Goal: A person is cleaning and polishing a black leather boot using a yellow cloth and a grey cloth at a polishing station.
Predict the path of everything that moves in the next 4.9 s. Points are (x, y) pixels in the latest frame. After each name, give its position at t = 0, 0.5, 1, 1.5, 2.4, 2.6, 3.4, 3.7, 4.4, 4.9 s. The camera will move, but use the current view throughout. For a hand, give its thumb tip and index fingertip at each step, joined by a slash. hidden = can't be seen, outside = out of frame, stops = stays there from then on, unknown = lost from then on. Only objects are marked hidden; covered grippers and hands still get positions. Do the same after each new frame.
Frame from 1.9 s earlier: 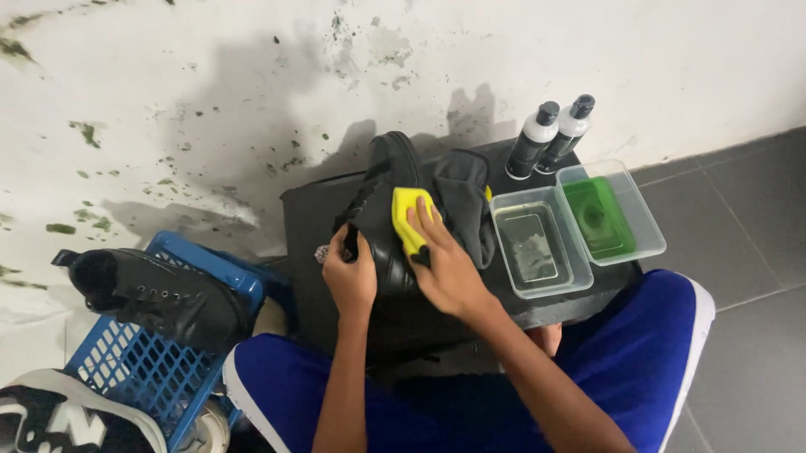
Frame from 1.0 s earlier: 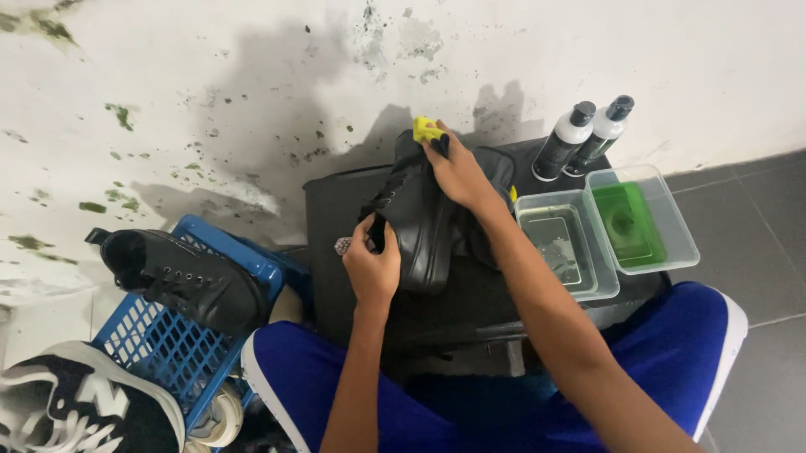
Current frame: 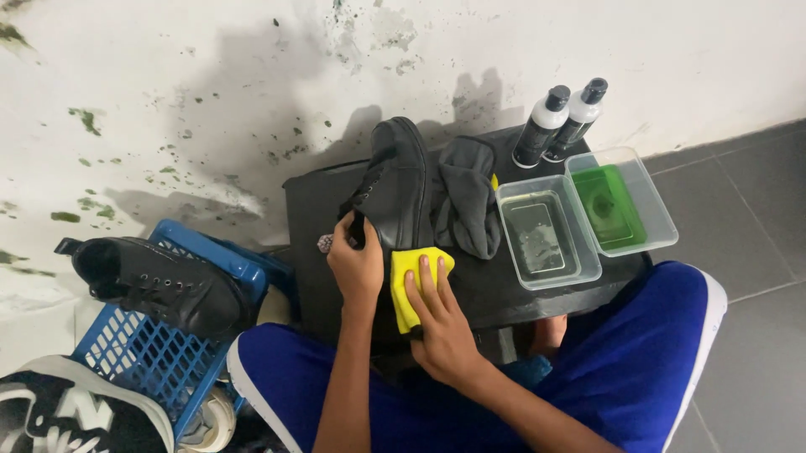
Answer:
black leather boot: (393, 195) (380, 207) (378, 210) (384, 197) (378, 204) (379, 204) (401, 192) (420, 191) (412, 186) (428, 186)
yellow cloth: (417, 282) (401, 160) (384, 137) (403, 263) (370, 118) (376, 127) (437, 298) (481, 294) (437, 292) (425, 281)
left hand: (370, 223)/(360, 216) (365, 223)/(350, 214) (362, 222)/(345, 214) (364, 221)/(348, 213) (363, 218)/(344, 209) (362, 219)/(343, 211) (387, 224)/(363, 211) (410, 230)/(407, 214) (388, 203)/(384, 192) (416, 212)/(400, 188)
right hand: (419, 339)/(405, 280) (400, 190)/(403, 154) (381, 165)/(373, 139) (392, 304)/(379, 258) (359, 123)/(367, 110) (370, 149)/(371, 121) (450, 332)/(434, 284) (496, 308)/(490, 296) (450, 292)/(429, 271) (449, 266)/(438, 254)

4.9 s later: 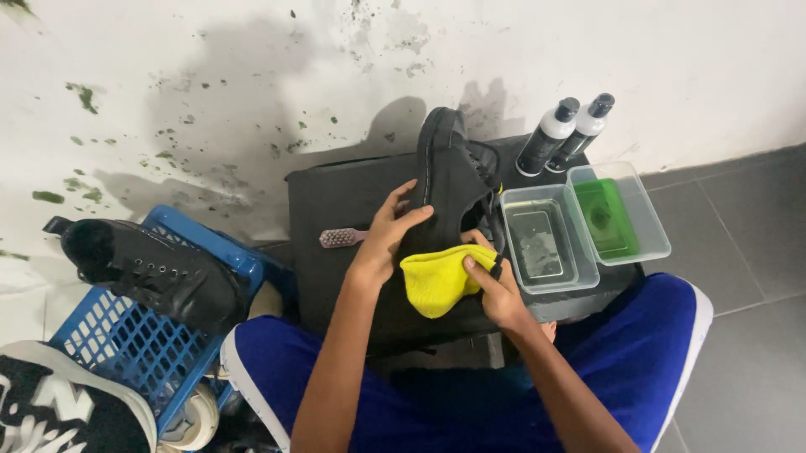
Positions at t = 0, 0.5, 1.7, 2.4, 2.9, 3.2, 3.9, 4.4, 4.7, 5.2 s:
black leather boot: (451, 182) (440, 185) (435, 176) (432, 201) (442, 197) (439, 200) (449, 188) (450, 204) (454, 172) (468, 191)
yellow cloth: (442, 277) (476, 259) (448, 225) (443, 164) (425, 101) (453, 166) (460, 193) (439, 116) (457, 209) (464, 266)
left hand: (438, 207)/(418, 183) (432, 213)/(406, 186) (397, 225)/(407, 205) (416, 220)/(417, 216) (418, 222)/(415, 217) (419, 220)/(414, 216) (412, 218)/(419, 226) (401, 217)/(415, 226) (402, 217)/(421, 224) (447, 210)/(426, 216)
right hand: (468, 263)/(456, 251) (488, 224)/(501, 237) (437, 271)/(417, 220) (415, 185)/(407, 155) (417, 111)/(426, 92) (439, 212)/(430, 158) (440, 237)/(435, 176) (427, 146)/(433, 100) (439, 257)/(425, 200) (460, 308)/(429, 261)

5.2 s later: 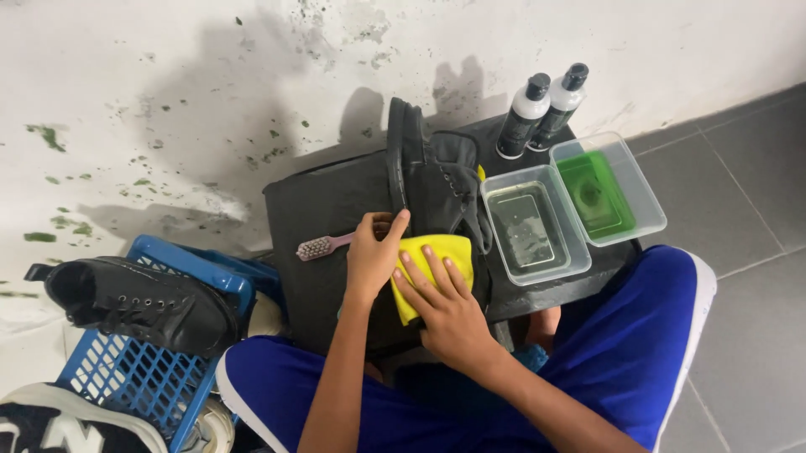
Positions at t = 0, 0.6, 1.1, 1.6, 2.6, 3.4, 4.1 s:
black leather boot: (432, 189) (379, 190) (368, 198) (368, 214) (334, 194) (356, 200) (328, 188)
yellow cloth: (431, 269) (445, 294) (339, 119) (346, 183) (352, 198) (350, 129) (420, 236)
left hand: (410, 213)/(394, 219) (357, 220)/(349, 196) (384, 236)/(345, 190) (377, 233)/(336, 196) (334, 250)/(311, 205) (345, 257)/(342, 260) (315, 258)/(309, 260)
right hand: (433, 313)/(391, 269) (460, 291)/(475, 298) (332, 138)/(349, 129) (353, 200)/(343, 186) (356, 235)/(331, 202) (344, 170)/(341, 105) (437, 230)/(442, 207)

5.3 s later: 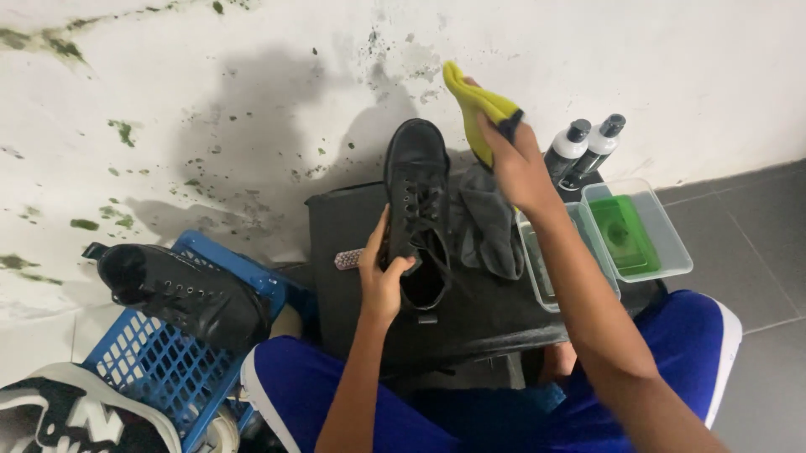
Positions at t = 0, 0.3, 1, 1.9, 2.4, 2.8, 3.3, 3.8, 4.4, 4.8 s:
black leather boot: (417, 211) (412, 219) (401, 205) (367, 199) (399, 201) (394, 201) (421, 214) (385, 200) (370, 192) (406, 218)
yellow cloth: (480, 113) (404, 159) (498, 161) (478, 274) (432, 193) (436, 314) (497, 113) (425, 249) (469, 296) (462, 229)
left hand: (413, 259)/(389, 208) (406, 253)/(383, 208) (389, 248)/(369, 206) (346, 238)/(349, 219) (364, 241)/(373, 235) (367, 253)/(345, 223) (390, 261)/(366, 235) (338, 234)/(354, 221) (322, 236)/(336, 208) (355, 241)/(354, 214)
right hand: (476, 108)/(465, 89) (405, 184)/(388, 155) (521, 159)/(530, 154) (518, 266)/(519, 255) (425, 223)/(424, 180) (433, 346)/(421, 305) (492, 121)/(490, 90) (423, 283)/(414, 243) (496, 295)/(480, 268) (459, 247)/(458, 205)

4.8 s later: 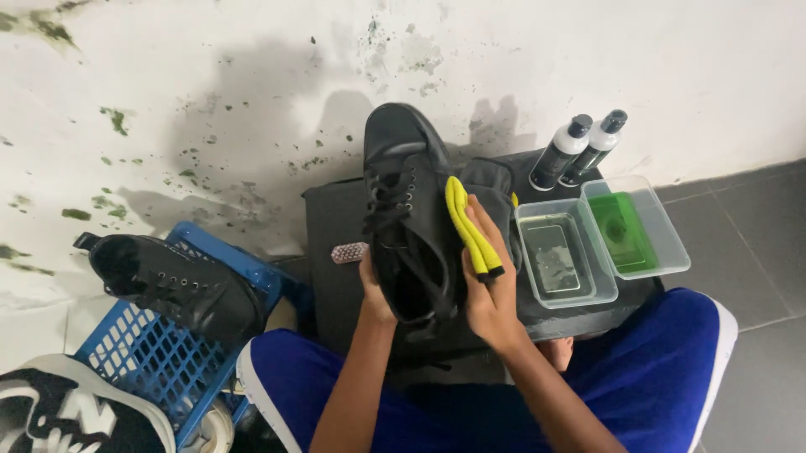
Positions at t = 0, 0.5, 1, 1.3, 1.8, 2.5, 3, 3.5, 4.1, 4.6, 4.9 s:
black leather boot: (409, 214) (388, 199) (426, 218) (395, 183) (409, 205) (430, 222) (433, 240) (447, 249) (418, 213) (391, 216) (382, 215)
yellow cloth: (471, 228) (535, 165) (413, 149) (416, 224) (432, 312) (412, 102) (449, 209) (431, 148) (431, 247) (423, 335) (520, 223)
left hand: (357, 237)/(356, 208) (358, 214)/(384, 204) (404, 219)/(379, 188) (362, 215)/(365, 189) (394, 232)/(380, 199) (416, 233)/(391, 205) (426, 240)/(400, 206) (444, 248)/(410, 204) (420, 242)/(386, 212) (369, 235)/(374, 205) (354, 231)/(367, 219)
right hand: (467, 246)/(467, 204) (563, 167)/(568, 135) (416, 191)/(390, 140) (422, 269)/(388, 227) (453, 366)/(410, 325) (396, 105)/(402, 123) (471, 259)/(423, 212) (443, 187)/(418, 140) (433, 292)/(411, 242) (449, 392)/(403, 347) (576, 201)/(564, 194)

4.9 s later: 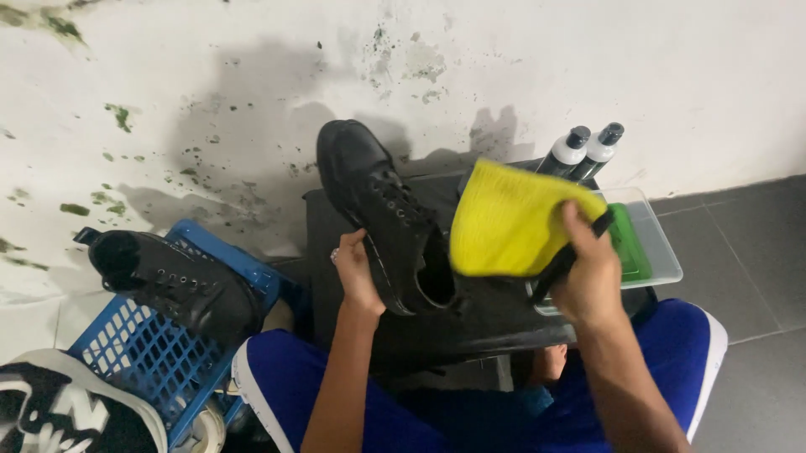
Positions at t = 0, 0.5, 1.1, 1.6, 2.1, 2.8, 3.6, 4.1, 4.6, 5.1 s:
black leather boot: (384, 216) (416, 249) (411, 235) (379, 221) (359, 215) (391, 250) (405, 224) (401, 238) (411, 221) (402, 253)
yellow cloth: (519, 223) (420, 209) (500, 160) (449, 268) (470, 307) (398, 197) (508, 223) (414, 203) (434, 288) (417, 203)
left hand: (356, 232)/(369, 220) (378, 228)/(402, 228) (368, 218)/(429, 215) (346, 221)/(395, 200) (339, 245)/(354, 219) (391, 229)/(348, 202) (392, 223)/(359, 193) (388, 229)/(376, 209) (399, 227)/(376, 205) (384, 219)/(357, 207)
right hand: (572, 200)/(561, 195) (432, 244)/(403, 221) (498, 178)/(492, 153) (449, 299)/(433, 259) (505, 303)/(472, 286) (403, 249)/(373, 200) (535, 196)/(535, 202) (423, 238)/(398, 203) (466, 313)/(426, 298) (420, 258)/(393, 210)

